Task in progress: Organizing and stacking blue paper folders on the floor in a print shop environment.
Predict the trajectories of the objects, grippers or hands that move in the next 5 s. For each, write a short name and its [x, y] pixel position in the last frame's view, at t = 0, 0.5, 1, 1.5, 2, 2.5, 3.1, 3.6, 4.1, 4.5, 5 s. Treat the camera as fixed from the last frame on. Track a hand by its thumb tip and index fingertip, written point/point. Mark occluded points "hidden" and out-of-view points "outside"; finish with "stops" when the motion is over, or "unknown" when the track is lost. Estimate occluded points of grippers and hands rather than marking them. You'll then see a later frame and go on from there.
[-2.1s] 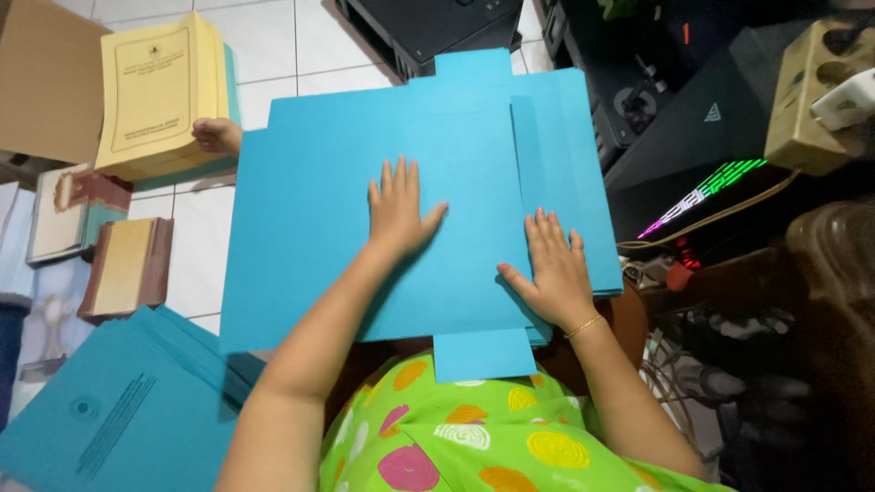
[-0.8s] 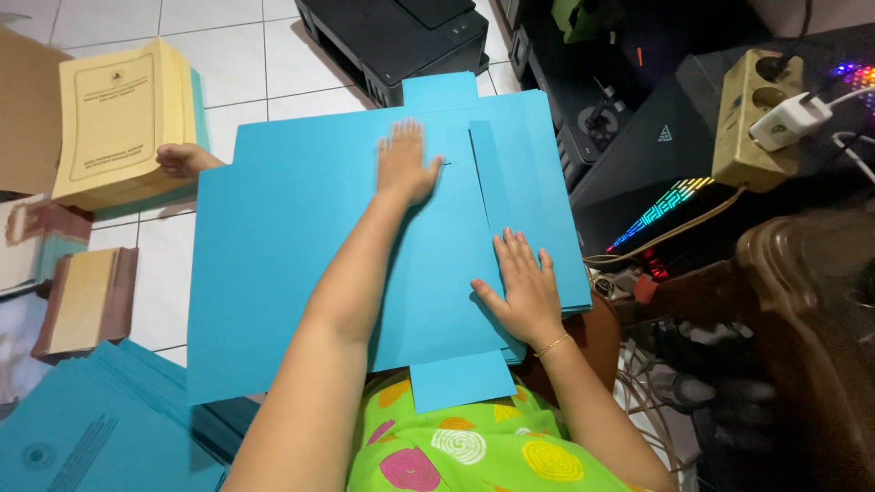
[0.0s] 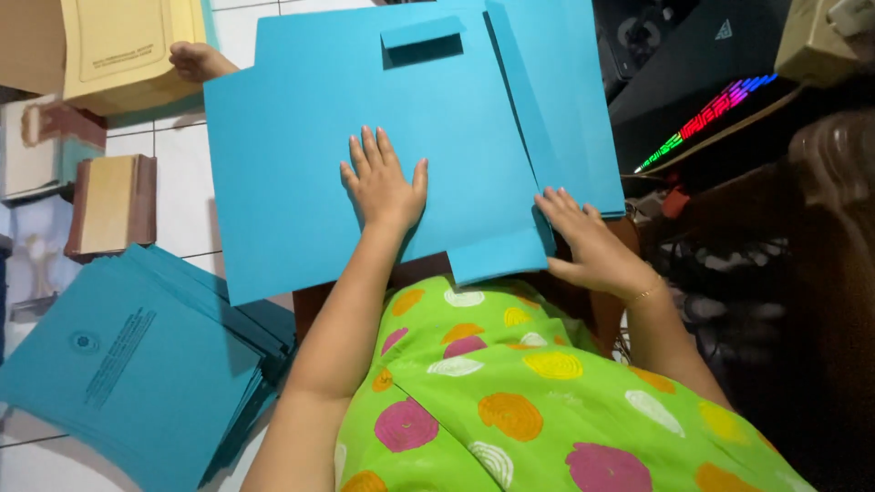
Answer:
blue paper folder: [376, 157] [379, 160] [377, 167] [367, 161] [437, 119] [448, 140] [446, 139] [441, 135] [444, 144] [447, 139] [445, 137]
left hand: [425, 162]/[380, 134] [422, 161]/[380, 134] [391, 186]/[336, 156] [181, 253]/[185, 248] [438, 172]/[430, 123] [465, 189]/[439, 143] [459, 180]/[429, 138] [423, 164]/[380, 137] [417, 162]/[382, 135] [421, 159]/[381, 133] [411, 157]/[381, 133]
right hand: [550, 264]/[538, 198] [467, 191]/[500, 154] [485, 203]/[501, 165] [482, 202]/[520, 151] [550, 147]/[529, 150] [473, 136]/[491, 98] [464, 52]/[487, 22] [460, 234]/[475, 193] [407, 82]/[408, 44] [463, 120]/[482, 83] [435, 214]/[430, 175]

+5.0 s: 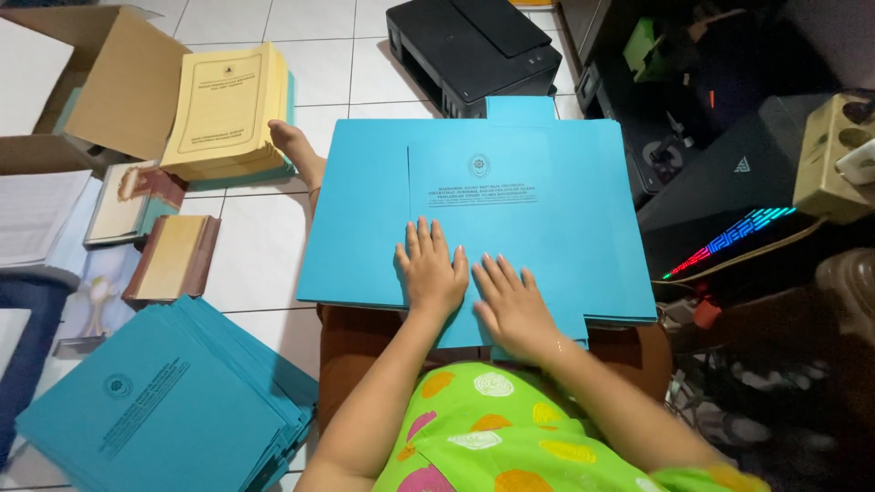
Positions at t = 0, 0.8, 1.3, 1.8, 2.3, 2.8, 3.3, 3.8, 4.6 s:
left hand: [460, 249]/[434, 224] [462, 249]/[432, 223] [483, 244]/[453, 212] [465, 173]/[438, 146] [471, 314]/[445, 272] [528, 235]/[521, 198] [464, 209]/[432, 181] [506, 308]/[505, 268] [470, 224]/[435, 196]
right hand: [476, 303]/[474, 267] [511, 211]/[526, 182] [518, 304]/[529, 266] stops

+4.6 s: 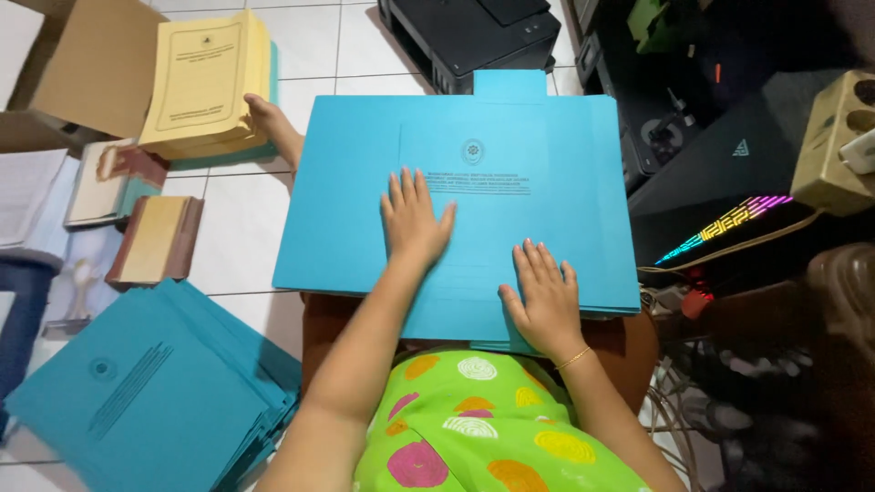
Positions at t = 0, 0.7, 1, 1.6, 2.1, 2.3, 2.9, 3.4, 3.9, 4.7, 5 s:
blue paper folder: [479, 223] [474, 225] [442, 240] [134, 383] [161, 391] [146, 364] stops
blue paper folder: [342, 191] [342, 191] [342, 191] [342, 191] [342, 191] [342, 191] [342, 191] [342, 191] [342, 191] [447, 211] [445, 223]
left hand: [454, 206]/[419, 176] [400, 309]/[385, 282] [355, 325]/[344, 291] outside [158, 477]/outside [176, 388]/[123, 391] [480, 235]/[451, 184] [478, 240]/[447, 195] [479, 235]/[446, 194] [478, 165]/[446, 133] [468, 216]/[436, 178]
right hand: [501, 287]/[514, 251] [566, 281]/[563, 261] [552, 267]/[524, 265] [191, 395]/[206, 374] [222, 396]/[235, 370] [240, 369]/[225, 349] [561, 252]/[596, 219] [532, 208]/[570, 179] [532, 165]/[565, 139] [534, 271]/[572, 233] [534, 279]/[569, 240]

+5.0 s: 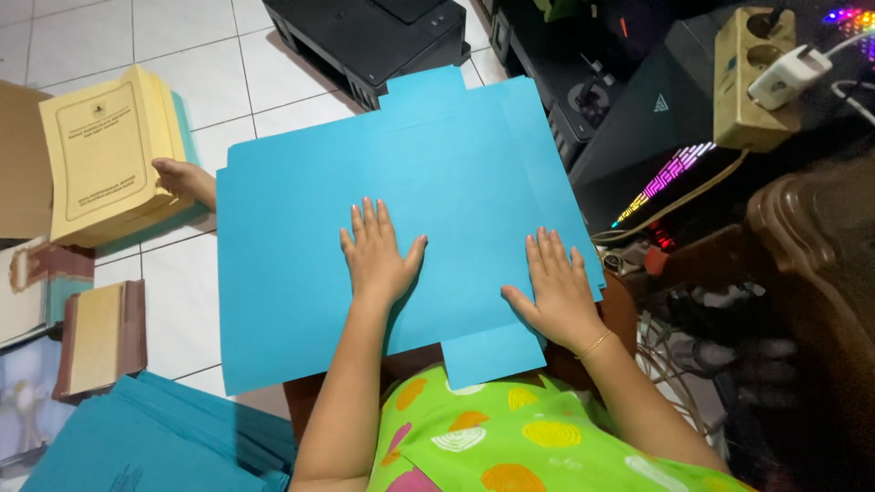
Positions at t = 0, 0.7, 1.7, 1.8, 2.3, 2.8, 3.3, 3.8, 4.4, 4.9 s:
blue paper folder: [403, 246] [397, 245] [380, 245] [379, 247] [375, 249] [376, 246] [376, 242] [371, 253] [383, 251] [381, 253]
left hand: [423, 238]/[380, 205] [422, 242]/[378, 210] [421, 242]/[379, 211] [421, 242]/[380, 211] [419, 245]/[376, 214] [410, 165]/[372, 137] [427, 289]/[389, 251] [426, 293]/[388, 258] [410, 293]/[391, 259] [413, 179]/[382, 143]
right hand: [505, 287]/[529, 238] [553, 228]/[582, 204] [467, 216]/[495, 183] [457, 173]/[487, 145] [480, 229]/[510, 190] [495, 290]/[521, 242] [500, 280]/[524, 232] [536, 346]/[526, 267] [441, 291]/[448, 251] [466, 297]/[505, 243]

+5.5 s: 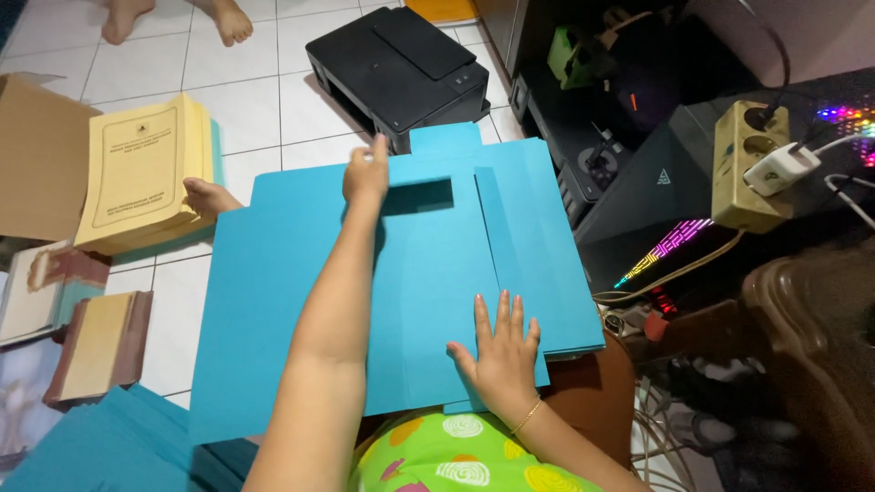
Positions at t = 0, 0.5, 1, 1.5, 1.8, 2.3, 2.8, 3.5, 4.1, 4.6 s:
blue paper folder: [376, 294] [373, 298] [368, 292] [376, 287] [371, 291] [411, 298] [448, 274] [444, 273] [439, 282] [442, 274]
left hand: [380, 138]/[373, 155] [473, 199]/[462, 169] [402, 268]/[362, 246] [256, 390]/[224, 397] [204, 408]/[209, 417] [330, 395]/[368, 308] [446, 323]/[419, 276] [442, 323]/[416, 276] [413, 312]/[413, 278] [415, 312]/[408, 273]
right hand: [451, 344]/[481, 298] [451, 342]/[479, 299] [453, 336]/[480, 295] [458, 328]/[485, 288] [458, 327]/[487, 287] [524, 276]/[510, 266] [489, 294]/[514, 254] [452, 212]/[473, 181] [438, 346]/[431, 306] [443, 184]/[462, 159]

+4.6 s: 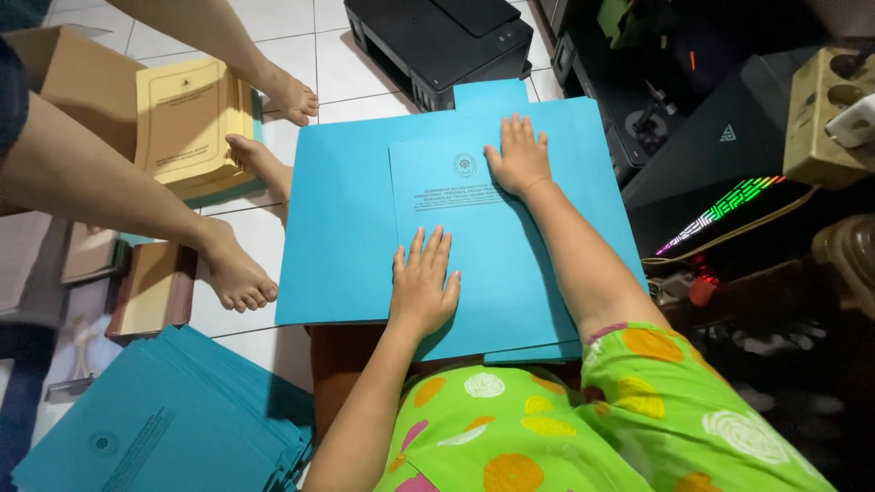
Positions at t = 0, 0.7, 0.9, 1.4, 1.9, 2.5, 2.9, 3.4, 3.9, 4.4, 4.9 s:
left hand: [456, 273]/[449, 235] [460, 272]/[440, 233] [453, 269]/[440, 232] [461, 269]/[437, 230] [470, 264]/[432, 230] [451, 167]/[418, 142] [457, 294]/[421, 257] [521, 264]/[515, 222] [449, 179]/[420, 152] [480, 317]/[452, 271] [519, 221]/[514, 186]
right hand: [484, 147]/[504, 122] [491, 333]/[495, 288] [469, 284]/[461, 242] [494, 148]/[516, 123] [528, 285]/[545, 251] stops

